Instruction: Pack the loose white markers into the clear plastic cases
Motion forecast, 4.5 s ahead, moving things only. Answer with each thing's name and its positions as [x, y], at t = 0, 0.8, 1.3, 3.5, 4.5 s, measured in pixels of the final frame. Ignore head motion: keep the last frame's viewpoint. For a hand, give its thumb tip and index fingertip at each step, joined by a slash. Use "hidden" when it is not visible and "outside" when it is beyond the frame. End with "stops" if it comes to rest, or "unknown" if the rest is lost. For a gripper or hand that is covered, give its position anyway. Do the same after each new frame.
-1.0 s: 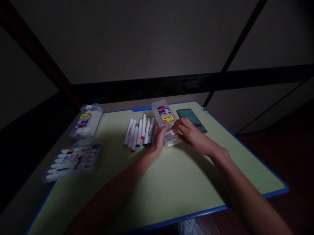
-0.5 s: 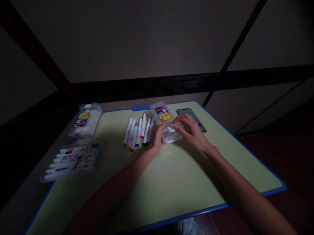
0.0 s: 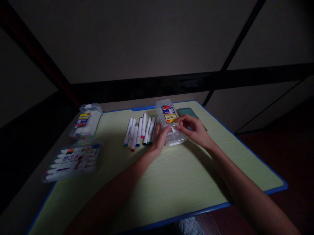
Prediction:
right hand: [175, 128]/[174, 124] [180, 122]/[181, 122] [182, 123]/[182, 119] [181, 137]/[177, 111] [184, 146]/[176, 113]

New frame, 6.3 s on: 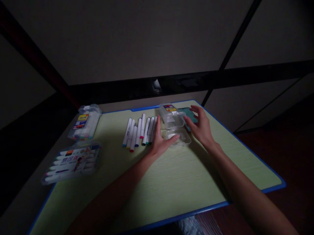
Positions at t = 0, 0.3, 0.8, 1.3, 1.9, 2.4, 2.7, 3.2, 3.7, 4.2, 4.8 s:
white marker with turquoise ends: [127, 133] [127, 133] [127, 133] [127, 133] [126, 134] [125, 132] [125, 132] [123, 124] [137, 113] [146, 112] [150, 116]
left hand: [178, 136]/[159, 115] [174, 132]/[165, 115] [134, 123]/[132, 120] unknown
right hand: [184, 117]/[189, 108] [187, 117]/[192, 128] [163, 148]/[173, 153] [160, 153]/[170, 159] [159, 152]/[169, 157] [159, 151]/[168, 156] [159, 152]/[168, 157] [159, 152]/[168, 157] [158, 152]/[167, 156] [158, 153]/[166, 156] [162, 143]/[168, 150]

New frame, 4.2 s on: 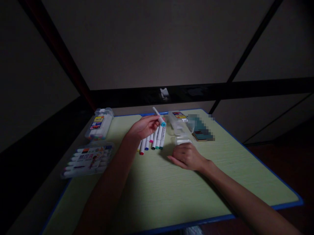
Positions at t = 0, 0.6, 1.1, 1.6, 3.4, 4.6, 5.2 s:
white marker with turquoise ends: [159, 117] [163, 121] [171, 128] [180, 136] [203, 142] [188, 127] [182, 130]
left hand: [158, 118]/[161, 117] [164, 121]/[167, 120] [171, 127]/[172, 123] [178, 134]/[179, 131] unknown
right hand: [169, 157]/[176, 161] [173, 147]/[178, 155] [178, 141]/[181, 132] [181, 140]/[181, 135] [198, 145]/[200, 139] [188, 131]/[188, 127] [182, 133]/[181, 130]

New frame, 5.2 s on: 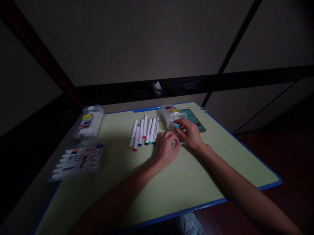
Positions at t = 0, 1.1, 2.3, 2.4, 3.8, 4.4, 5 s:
right hand: [174, 127]/[173, 124] [174, 130]/[170, 126] [174, 130]/[170, 123] [174, 130]/[170, 124] [175, 129]/[170, 123] [177, 128]/[181, 137] [173, 135]/[179, 142]

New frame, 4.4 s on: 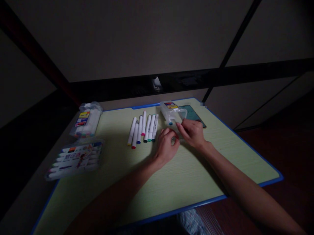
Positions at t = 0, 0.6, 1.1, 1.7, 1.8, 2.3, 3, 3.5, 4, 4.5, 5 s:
white marker with yellow ends: [132, 131] [132, 131] [132, 131] [132, 131] [132, 131] [132, 131] [131, 132] [130, 130] [129, 130] [129, 129] [130, 122]
left hand: [176, 139]/[178, 140] [176, 137]/[177, 139] [172, 133]/[176, 133] [133, 121]/[135, 123] [131, 123]/[131, 125] [130, 127]/[129, 128] [133, 129]/[130, 131] [133, 130]/[129, 130] [132, 129]/[129, 129] [131, 127]/[128, 127] [131, 121]/[129, 123]
right hand: [176, 125]/[181, 134] [173, 132]/[179, 139] [174, 131]/[179, 137] [172, 131]/[179, 139] [172, 131]/[180, 138] [171, 132]/[179, 139] stops

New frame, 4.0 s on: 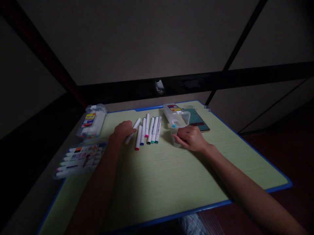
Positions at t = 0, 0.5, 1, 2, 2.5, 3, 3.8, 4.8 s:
white marker with yellow ends: [133, 131] [133, 130] [134, 123] [141, 117] [146, 120] [149, 120] [152, 122] [155, 123]
left hand: [135, 130]/[132, 130] [134, 128]/[131, 129] [135, 123]/[132, 124] [142, 118]/[138, 119] [146, 119]/[145, 118] [150, 118]/[148, 118] [154, 120]/[152, 118] [156, 122]/[156, 119]
right hand: [173, 136]/[181, 142] [173, 136]/[181, 142] [173, 136]/[181, 142] [173, 136]/[180, 142] [173, 137]/[180, 142] [172, 137]/[179, 142] [170, 139]/[172, 140] [169, 141]/[163, 134]

